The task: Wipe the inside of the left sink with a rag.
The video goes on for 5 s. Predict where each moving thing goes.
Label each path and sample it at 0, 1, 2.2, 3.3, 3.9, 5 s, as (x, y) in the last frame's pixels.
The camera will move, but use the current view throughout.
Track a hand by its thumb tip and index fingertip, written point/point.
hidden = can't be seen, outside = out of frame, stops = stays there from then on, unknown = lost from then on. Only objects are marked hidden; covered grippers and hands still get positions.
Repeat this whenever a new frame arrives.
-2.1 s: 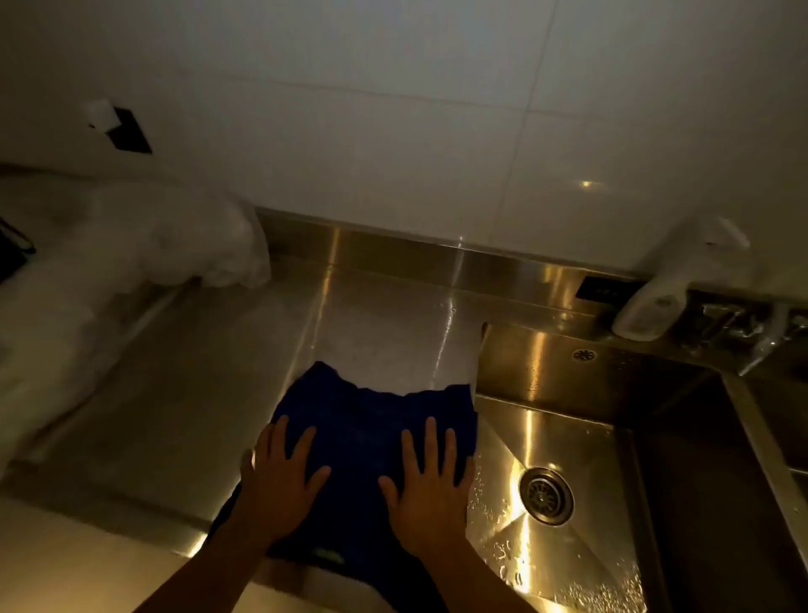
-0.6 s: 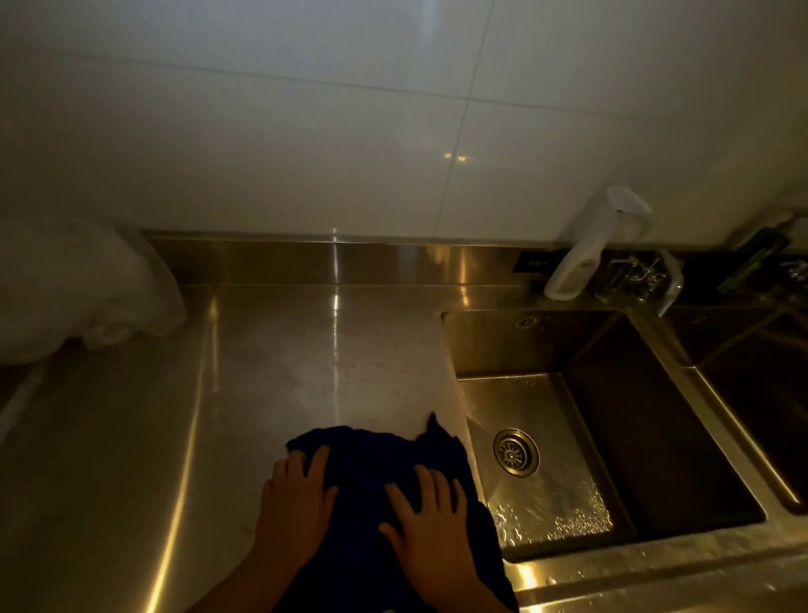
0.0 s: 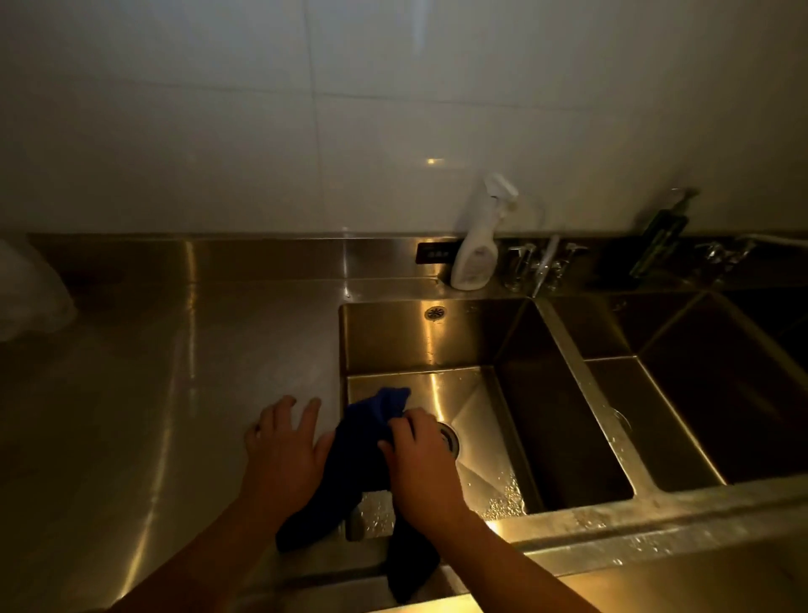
blue cleaning rag: (364, 461) (487, 427) (477, 440) (447, 398) (399, 397) (380, 400)
left hand: (330, 427)/(314, 407) (426, 422)/(406, 404) (403, 448)/(388, 424) (401, 450)/(386, 425) (396, 444)/(371, 428) (392, 395)/(375, 373)
right hand: (380, 442)/(386, 427) (497, 426)/(491, 409) (463, 468)/(455, 434) (438, 393)/(444, 370) (373, 397)/(385, 372) (462, 414)/(459, 396)

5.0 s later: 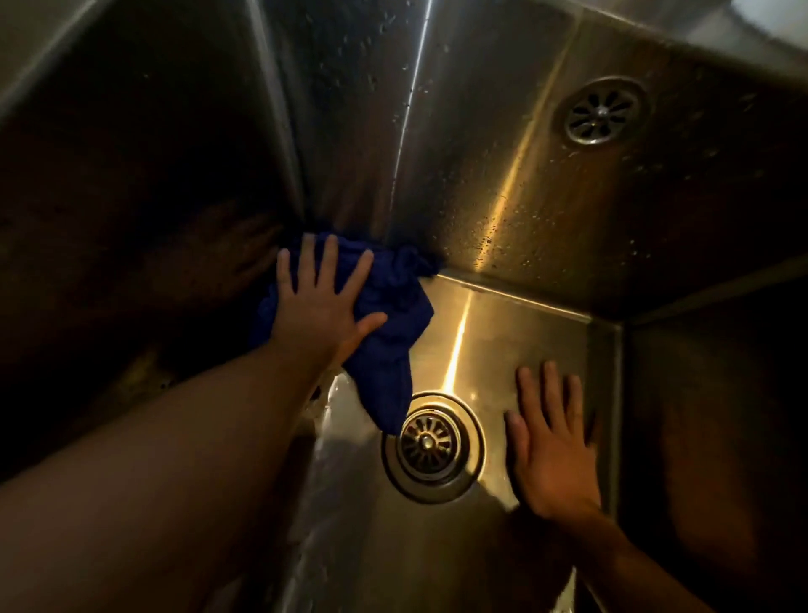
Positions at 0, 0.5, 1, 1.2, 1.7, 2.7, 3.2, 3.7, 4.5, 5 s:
blue cleaning rag: (356, 310) (344, 371) (295, 529) (291, 548) (305, 555) (388, 580) (417, 586) (415, 585) outside (481, 607)
left hand: (383, 308)/(365, 247) (366, 390)/(357, 314) (298, 585)/(332, 481) outside/(327, 531) outside/(346, 554) outside/(452, 579) outside/(472, 568) outside/(475, 576) outside outside/(554, 612)
right hand: (518, 412)/(527, 366) (516, 415)/(528, 372) (518, 416)/(528, 373) (519, 415)/(529, 372) (517, 416)/(528, 373) (512, 416)/(522, 370) (500, 415)/(523, 367) stops

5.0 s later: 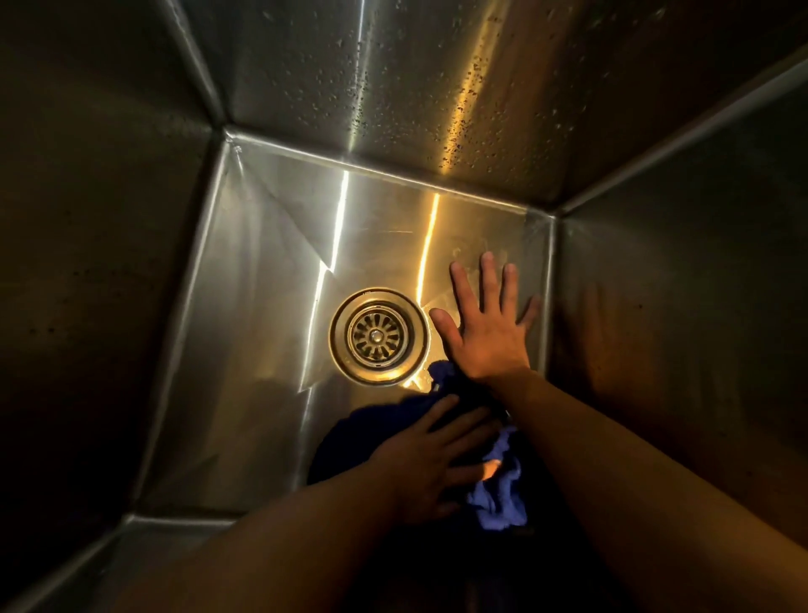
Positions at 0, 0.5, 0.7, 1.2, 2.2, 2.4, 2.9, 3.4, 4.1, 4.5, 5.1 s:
blue cleaning rag: (429, 461) (304, 439) (262, 425) (264, 423) (310, 240) (301, 314) (281, 443) (286, 499) (510, 384) (471, 386) (496, 277)
left hand: (456, 501)/(490, 457) (297, 486)/(356, 428) (239, 485)/(297, 411) (260, 456)/(300, 396) (327, 238)/(311, 182) (309, 335)/(301, 274) (262, 487)/(325, 444) (284, 522)/(308, 501) (483, 411)/(475, 337) (301, 324)/(289, 278) (310, 331)/(305, 282)
right hand: (439, 307)/(458, 262) (439, 308)/(458, 262) (439, 308)/(461, 263) (438, 308)/(461, 263) (439, 310)/(462, 265) (439, 308)/(461, 264) (440, 309)/(461, 265) (439, 311)/(460, 263) (483, 427)/(468, 386) (426, 435)/(461, 350) (473, 240)/(522, 204)

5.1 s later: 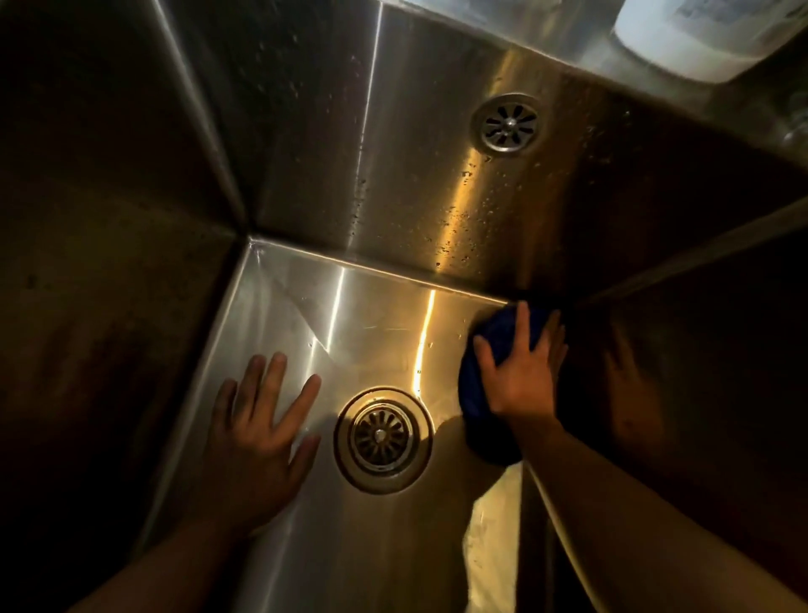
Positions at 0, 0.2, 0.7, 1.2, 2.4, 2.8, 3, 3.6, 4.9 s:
blue cleaning rag: (502, 377) (497, 372) (362, 320) (255, 321) (274, 416) (271, 552) (268, 598) hidden (404, 438)
left hand: (312, 432)/(311, 379) (312, 433)/(310, 378) (310, 427)/(281, 366) (267, 424)/(217, 358) (259, 516)/(264, 480) outside/(253, 587) outside unknown
right hand: (479, 339)/(527, 306) (480, 326)/(531, 299) (341, 280)/(403, 265) (210, 290)/(242, 245) (457, 409)/(474, 364) (458, 409)/(475, 364) (457, 408)/(474, 363) (461, 401)/(468, 371) (398, 468)/(412, 380)

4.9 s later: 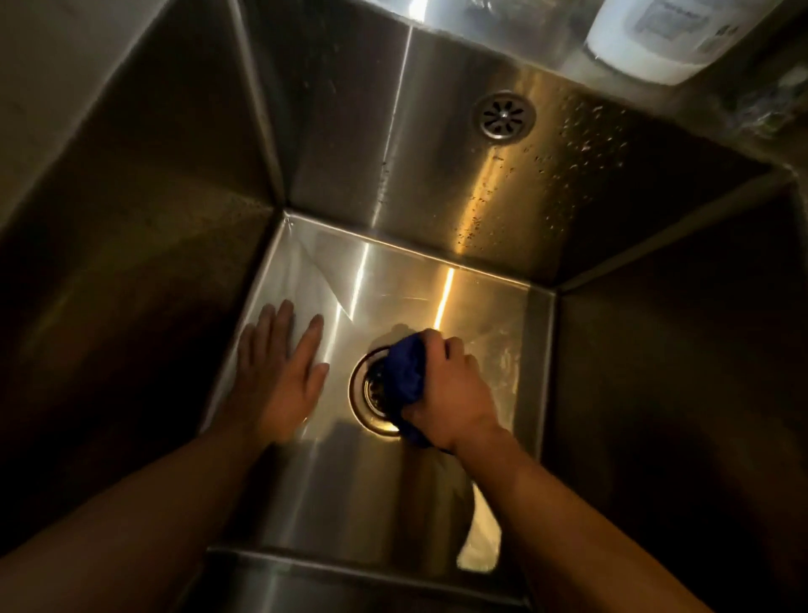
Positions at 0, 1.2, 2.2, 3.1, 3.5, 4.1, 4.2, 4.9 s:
blue cleaning rag: (410, 383) (378, 397) (494, 354) (433, 285) (301, 248) (308, 246) (306, 251) (284, 511)
left hand: (322, 364)/(313, 321) (327, 371)/(320, 323) (332, 341)/(324, 302) (325, 331)/(303, 286) unknown
right hand: (404, 407)/(420, 336) (369, 368)/(370, 360) (468, 340)/(512, 302) (401, 257)/(454, 248) (253, 263)/(286, 205) (479, 331)/(513, 309) (472, 357)/(505, 327) (464, 366)/(499, 327)

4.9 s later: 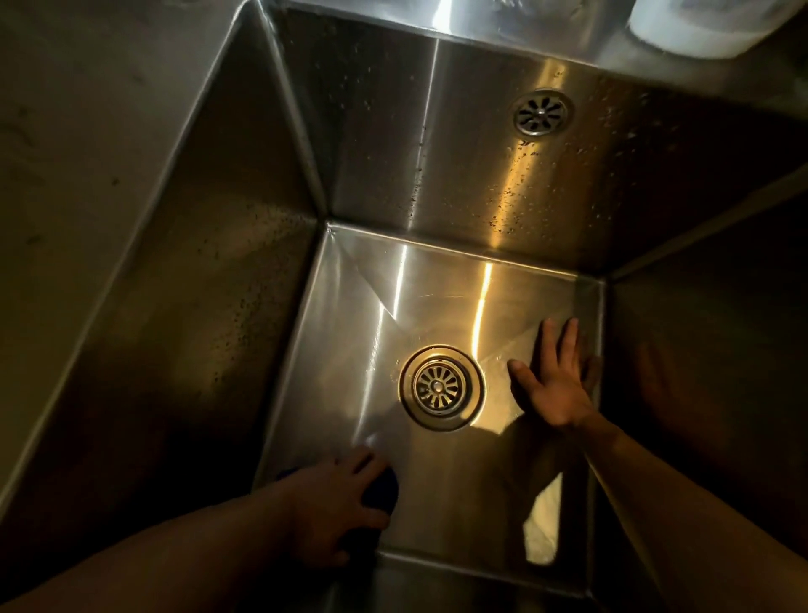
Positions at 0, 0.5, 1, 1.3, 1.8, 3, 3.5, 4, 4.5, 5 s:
blue cleaning rag: (347, 503) (392, 382) (435, 268) (491, 292) (524, 326) (490, 519) (503, 469) (504, 300) (473, 293) (361, 275)
right hand: (510, 362)/(544, 320) (505, 362)/(545, 318) (568, 348)/(584, 318) (544, 398)/(560, 354) (472, 321)/(519, 281) (478, 506)/(462, 467) (503, 441)/(493, 455) (458, 297)/(487, 261) (425, 290)/(451, 248) (355, 270)/(346, 223)

